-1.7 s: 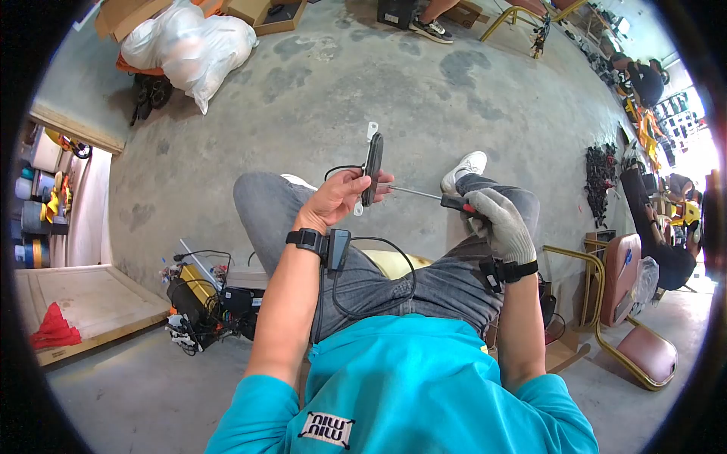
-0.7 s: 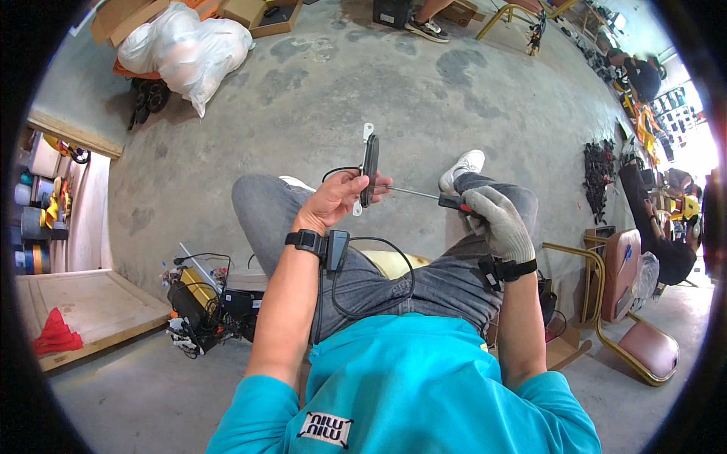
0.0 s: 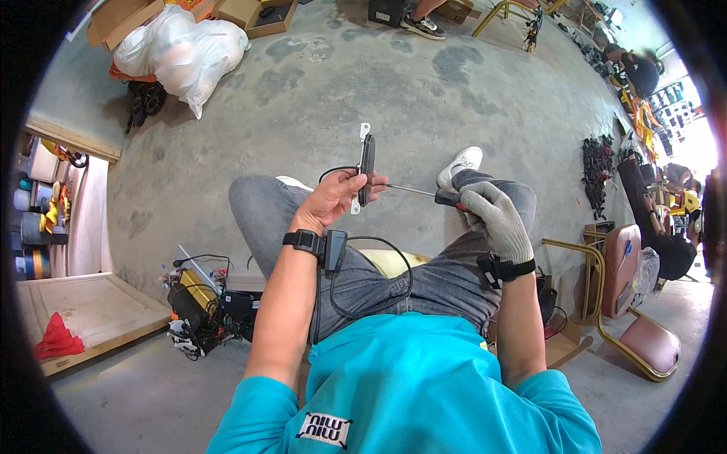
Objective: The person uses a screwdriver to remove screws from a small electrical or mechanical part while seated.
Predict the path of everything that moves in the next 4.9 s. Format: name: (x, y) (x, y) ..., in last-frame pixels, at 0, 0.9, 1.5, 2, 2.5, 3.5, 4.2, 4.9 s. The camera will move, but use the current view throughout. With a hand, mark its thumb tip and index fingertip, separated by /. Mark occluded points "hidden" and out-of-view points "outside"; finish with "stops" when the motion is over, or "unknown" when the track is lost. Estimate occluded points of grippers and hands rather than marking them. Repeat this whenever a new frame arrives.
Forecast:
left hand: (362, 174)/(375, 174) (362, 174)/(373, 178) (362, 173)/(374, 178) (354, 167)/(371, 170) (349, 162)/(372, 171) (354, 165)/(376, 177) (355, 166)/(374, 179) (360, 169)/(375, 182)
right hand: (467, 197)/(461, 200) (455, 210)/(459, 188) (454, 204)/(461, 182) (472, 200)/(476, 185) (478, 208)/(475, 191) (465, 208)/(465, 189) (462, 209)/(464, 189) (460, 204)/(467, 182)

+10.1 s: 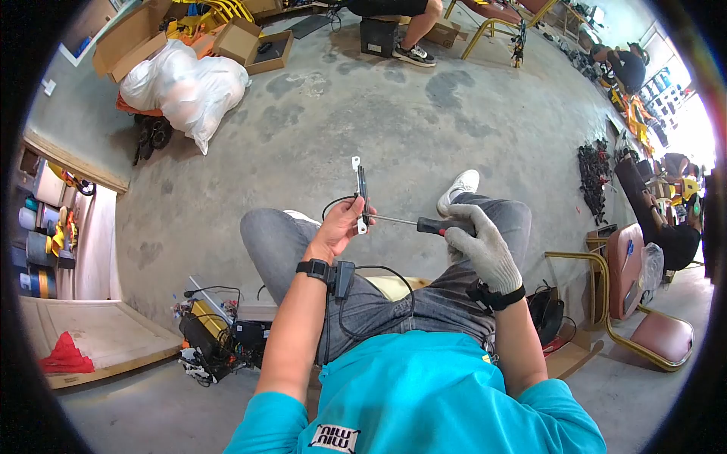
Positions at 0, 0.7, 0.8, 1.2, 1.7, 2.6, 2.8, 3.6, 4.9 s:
black oval display unit with metal bracket: (362, 196) (354, 193) (354, 192) (350, 192) (338, 188) (339, 178) (342, 175) (340, 175) (342, 203)
screwdriver with black and red handle: (423, 225) (430, 225) (432, 223) (438, 196) (423, 166) (410, 221) (410, 225) (410, 226) (415, 199)
left hand: (357, 197)/(368, 206) (346, 192)/(358, 199) (346, 193)/(358, 200) (344, 196)/(352, 192) (317, 182)/(343, 185) (324, 172)/(348, 167) (327, 169)/(352, 164) (330, 170)/(352, 165) (330, 193)/(353, 188)
right hand: (452, 230)/(450, 216) (459, 222)/(455, 216) (461, 221)/(458, 215) (462, 206)/(458, 196) (440, 173)/(438, 172) (408, 220)/(414, 231) (408, 223)/(414, 234) (405, 228)/(414, 231) (435, 198)/(434, 202)

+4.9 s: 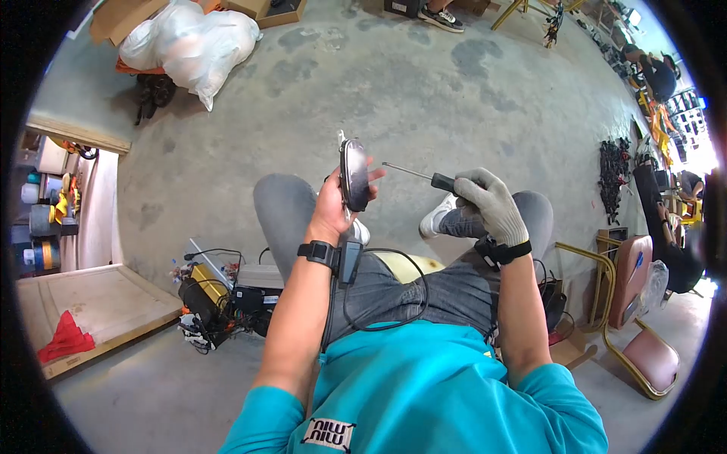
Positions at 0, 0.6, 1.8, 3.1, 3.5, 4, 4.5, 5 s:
screwdriver with black and red handle: (437, 180) (431, 192) stops
left hand: (341, 163)/(368, 159) (342, 167)/(366, 163) (349, 166)/(373, 169) stops
right hand: (461, 183)/(457, 185) (453, 196)/(449, 195) (453, 200)/(452, 191) (462, 200)/(460, 186) stops

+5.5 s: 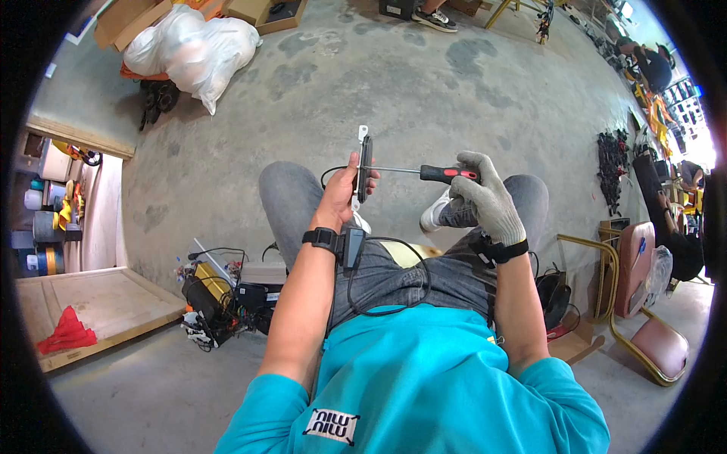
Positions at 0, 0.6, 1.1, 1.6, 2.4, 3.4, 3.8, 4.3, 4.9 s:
black oval display unit with metal bracket: (365, 168) (364, 168) (364, 169) (364, 169) (365, 167) (348, 162) (345, 161) (350, 162) (358, 158)
screwdriver with black and red handle: (425, 173) (424, 175) (424, 174) (425, 176) (425, 176) (447, 152) (478, 133) (487, 132) (509, 123)
right hand: (459, 175)/(458, 164) (457, 177)/(458, 166) (456, 176)/(458, 165) (456, 178)/(456, 169) (455, 180)/(457, 167) (477, 156)/(462, 170) (501, 151)/(474, 153) (507, 151)/(480, 151) (522, 142)/(499, 141)

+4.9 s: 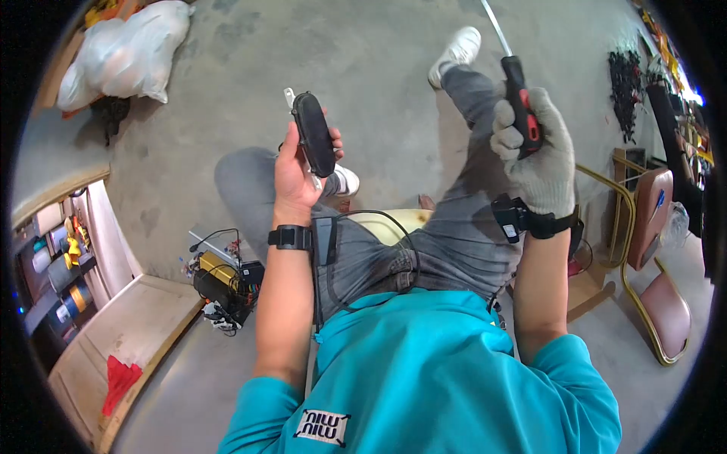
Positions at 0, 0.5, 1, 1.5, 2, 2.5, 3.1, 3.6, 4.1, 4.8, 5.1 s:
black oval display unit with metal bracket: (314, 135) (346, 136) (348, 146) (347, 138) (317, 114) (291, 122) (308, 116) (325, 115) (326, 110) (326, 94) (322, 93)
screwdriver with black and red handle: (512, 68) (538, 138) (486, 203) (476, 212) (483, 211) (487, 207) (471, 206) (471, 217) (471, 227) (465, 203) (462, 193)
left hand: (284, 123)/(321, 111) (329, 115)/(355, 118) (340, 120)/(361, 126) (339, 111)/(357, 117) (300, 91)/(329, 97) (273, 107)/(304, 106) (299, 103)/(325, 112) (313, 103)/(338, 120) (314, 98)/(337, 115) (316, 80)/(332, 105) (313, 99)/(334, 97)
right hand: (532, 96)/(499, 93) (547, 145)/(539, 148) (488, 206)/(481, 213) (475, 212)/(470, 214) (481, 211)/(479, 212) (486, 204)/(486, 207) (470, 206)/(471, 212) (472, 248)/(475, 249) (466, 230)/(467, 235) (468, 203)/(469, 209) (461, 193)/(465, 200)

